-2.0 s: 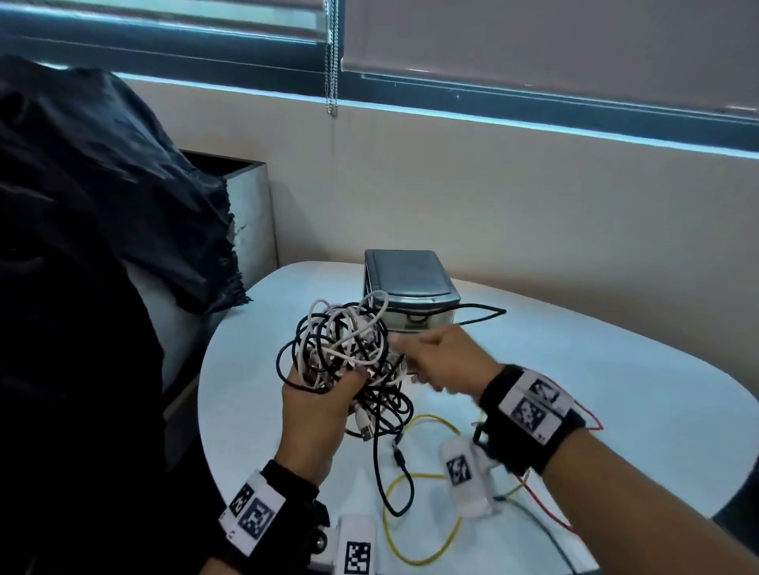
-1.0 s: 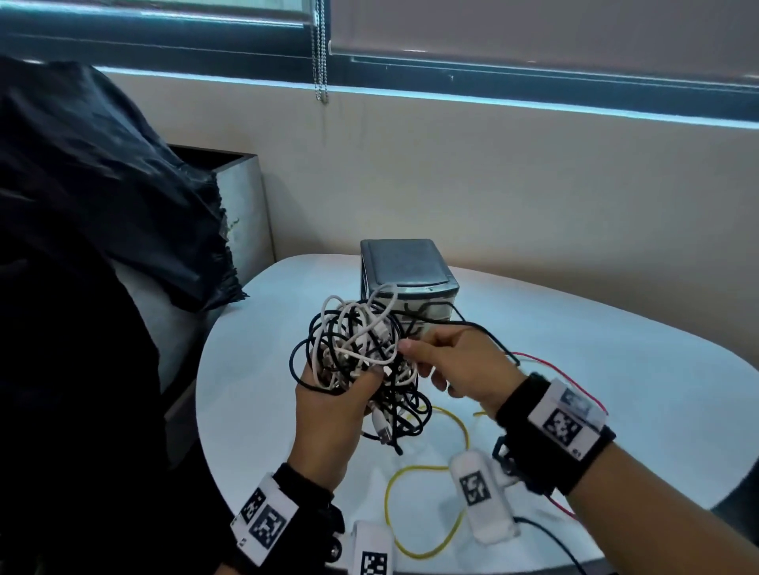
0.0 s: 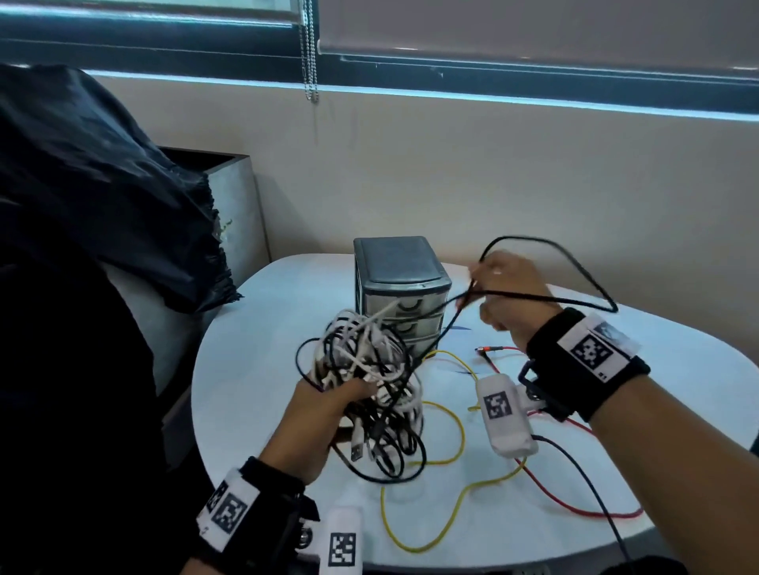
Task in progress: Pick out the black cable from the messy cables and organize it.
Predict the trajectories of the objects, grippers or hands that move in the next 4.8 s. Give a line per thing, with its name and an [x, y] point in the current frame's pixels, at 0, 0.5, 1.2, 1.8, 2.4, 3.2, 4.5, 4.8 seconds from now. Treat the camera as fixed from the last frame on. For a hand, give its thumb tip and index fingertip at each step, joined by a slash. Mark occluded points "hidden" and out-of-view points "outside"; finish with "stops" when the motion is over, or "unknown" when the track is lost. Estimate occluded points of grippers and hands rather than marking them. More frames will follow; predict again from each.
tangled bundle of black and white cables: [370, 382] [391, 403] [317, 359] [355, 345] [392, 374] [377, 364] [325, 371] [385, 367]
black cable: [510, 267] [507, 252] [481, 329] [438, 358] [471, 378] [454, 393] [540, 285] [531, 267]
left hand: [373, 388]/[376, 373] [407, 421]/[403, 397] [334, 357]/[323, 340] [371, 374]/[365, 348] [408, 377]/[392, 369] [389, 340]/[370, 352] [334, 348]/[321, 364] [401, 359]/[391, 353]
right hand: [474, 272]/[478, 279] [451, 262]/[448, 269] [489, 388]/[509, 396] [426, 327]/[422, 336] [467, 277]/[464, 288] [398, 331]/[420, 354] [577, 288]/[578, 286] [426, 348]/[408, 300]

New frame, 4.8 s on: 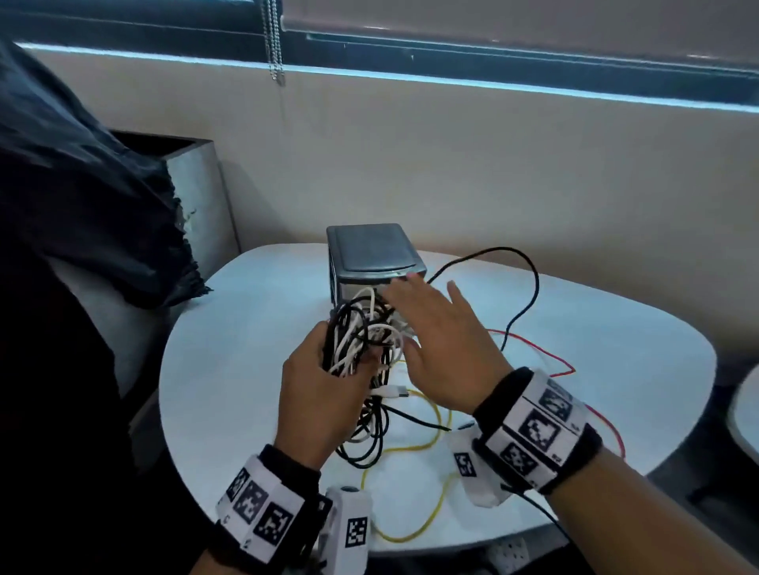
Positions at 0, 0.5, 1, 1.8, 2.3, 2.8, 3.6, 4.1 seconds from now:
tangled bundle of black and white cables: [362, 356] [343, 370] [304, 356] [340, 347] [346, 342] [331, 324] [293, 317] [276, 294]
black cable: [504, 250] [459, 272] [616, 363] [437, 330] [444, 334] [544, 438] [418, 361] [489, 272]
left hand: [377, 347]/[367, 341] [354, 357]/[338, 361] [303, 326]/[300, 327] [321, 312]/[346, 324] [316, 323]/[353, 326] [321, 316]/[351, 310] [292, 308]/[309, 302] [269, 283]/[277, 278]
right hand: [403, 335]/[383, 287] [448, 280]/[442, 290] [463, 285]/[459, 277] [414, 323]/[404, 334] [416, 325]/[404, 333] [358, 382]/[365, 387] [391, 376]/[410, 382] [511, 268]/[506, 261]

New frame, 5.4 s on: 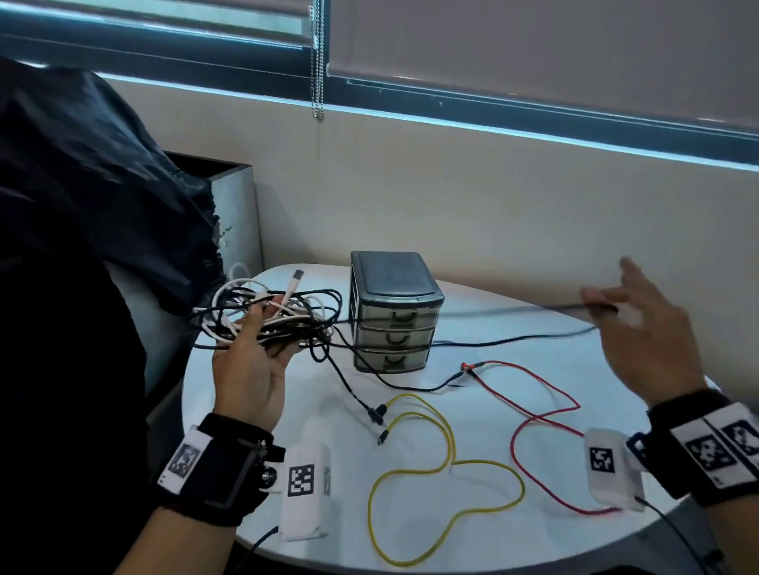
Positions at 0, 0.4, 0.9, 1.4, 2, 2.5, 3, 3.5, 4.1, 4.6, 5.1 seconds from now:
tangled bundle of black and white cables: [268, 315] [295, 313] [299, 314] [328, 308] [272, 295] [230, 306] [361, 300] [376, 377] [359, 376] [363, 362] [382, 373]
black cable: [557, 318] [522, 372] [413, 496] [343, 396] [436, 414] [594, 306] [462, 417] [510, 422] [464, 437] [463, 452] [471, 454]
left hand: [263, 304]/[279, 295] [286, 302]/[305, 294] [292, 303]/[312, 290] [319, 298]/[344, 286] [271, 284]/[283, 276] [227, 298]/[239, 287] [364, 303]/[360, 286] [391, 395]/[386, 374] [356, 414]/[357, 386] [365, 395]/[350, 370] [381, 417]/[376, 384]
right hand: [582, 292]/[577, 305] [520, 320]/[522, 347] [478, 548]/[428, 452] [350, 357]/[351, 366] [433, 329]/[442, 360] [652, 326]/[650, 336] [461, 341]/[461, 359] [454, 418]/[447, 425] [397, 458]/[403, 464] [402, 465]/[402, 487] [487, 420]/[481, 432]

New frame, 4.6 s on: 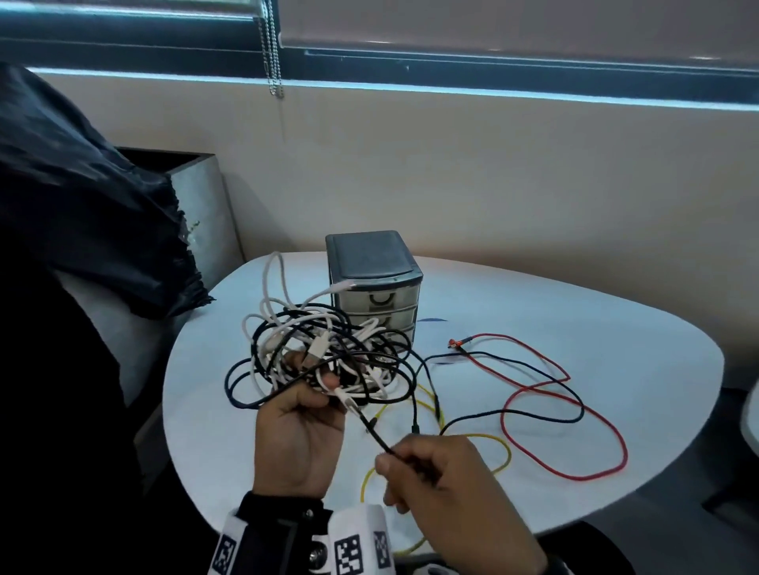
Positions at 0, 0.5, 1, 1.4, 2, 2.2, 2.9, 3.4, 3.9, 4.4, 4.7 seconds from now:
tangled bundle of black and white cables: [326, 353] [347, 363] [371, 375] [384, 391] [364, 398] [366, 396] [366, 361] [366, 318] [355, 339] stops
black cable: [439, 436] [445, 439] [415, 328] [449, 208] [407, 296] [469, 154] [425, 299] [505, 163] [609, 12] [476, 390] [458, 299]
left hand: [331, 387]/[313, 363] [350, 408]/[341, 375] [376, 431]/[369, 405] [386, 431]/[388, 398] [366, 444]/[371, 399] [362, 435]/[368, 390] [369, 394]/[365, 352] [351, 355]/[367, 309] [337, 355]/[358, 331] [340, 349]/[358, 313] [330, 373]/[346, 344]
right hand: [376, 456]/[378, 478] [464, 401]/[457, 414] [410, 349]/[408, 362] [455, 210]/[459, 218] [406, 338]/[409, 344] [479, 171]/[477, 177] [412, 327]/[395, 330] [541, 97]/[534, 105] outside/[652, 18] [411, 319]/[405, 328] [458, 282]/[458, 304]

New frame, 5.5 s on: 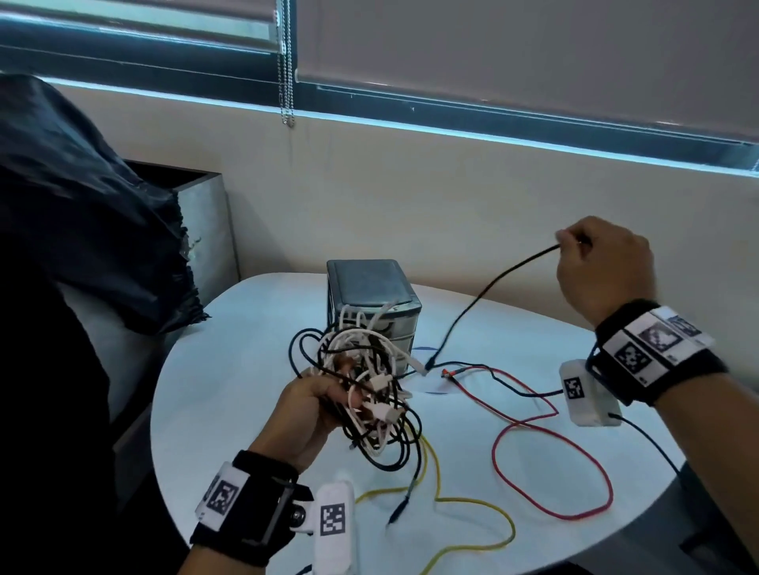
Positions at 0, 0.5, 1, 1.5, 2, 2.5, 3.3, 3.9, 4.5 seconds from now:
tangled bundle of black and white cables: [362, 379] [365, 391] [324, 396] [361, 415] [352, 411] [357, 405] [359, 379] [362, 378] [352, 375]
black cable: [534, 256] [608, 391] [609, 391] [604, 388] [453, 351] [597, 397] [564, 484] [569, 490] [556, 484]
left hand: [346, 398]/[363, 388] [321, 343]/[336, 370] [296, 350]/[351, 349] [337, 350]/[361, 357] [339, 348]/[362, 364] [335, 343]/[385, 363] [346, 354]/[359, 358] [378, 390]/[369, 348] [336, 346]/[353, 344]
right hand: [564, 232]/[560, 243] [416, 332]/[407, 347] [415, 352]/[397, 372] [383, 325]/[356, 337] [442, 342]/[439, 345] [428, 331]/[427, 336] [383, 417]/[388, 369] [394, 382]/[394, 368] [374, 384]/[379, 357]

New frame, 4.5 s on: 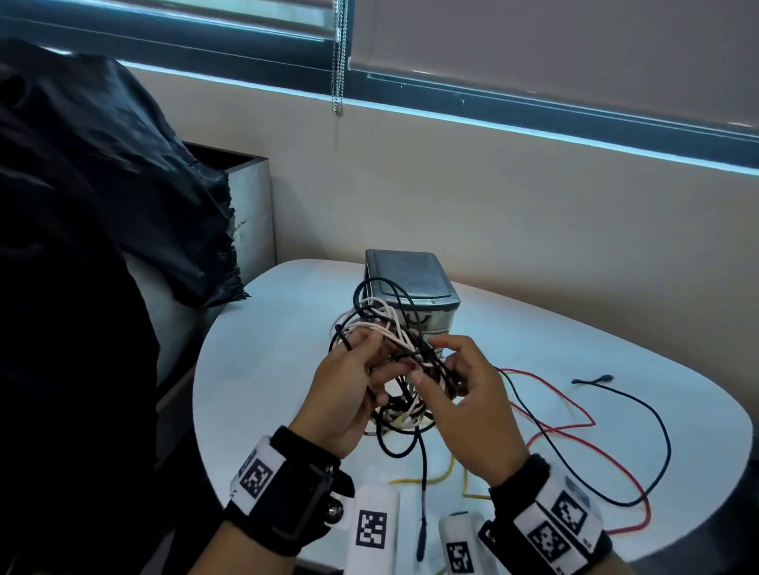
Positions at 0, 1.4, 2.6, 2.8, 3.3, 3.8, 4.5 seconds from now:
tangled bundle of black and white cables: [394, 362] [408, 425] [390, 346] [406, 344] [421, 369] [407, 359] [431, 296]
black cable: [605, 492] [634, 499] [481, 374] [476, 438] [478, 455] [473, 478] [513, 203]
left hand: [379, 332]/[397, 331] [416, 421]/[427, 370] [388, 322]/[371, 330] [424, 329]/[406, 326] [420, 355]/[413, 353] [404, 341]/[390, 349] [427, 285]/[420, 282]
right hand: [416, 373]/[423, 346] [428, 377]/[404, 354] [499, 268]/[445, 298] [419, 325]/[434, 334] [448, 343]/[465, 357] [456, 340]/[466, 323] [541, 191]/[533, 213]

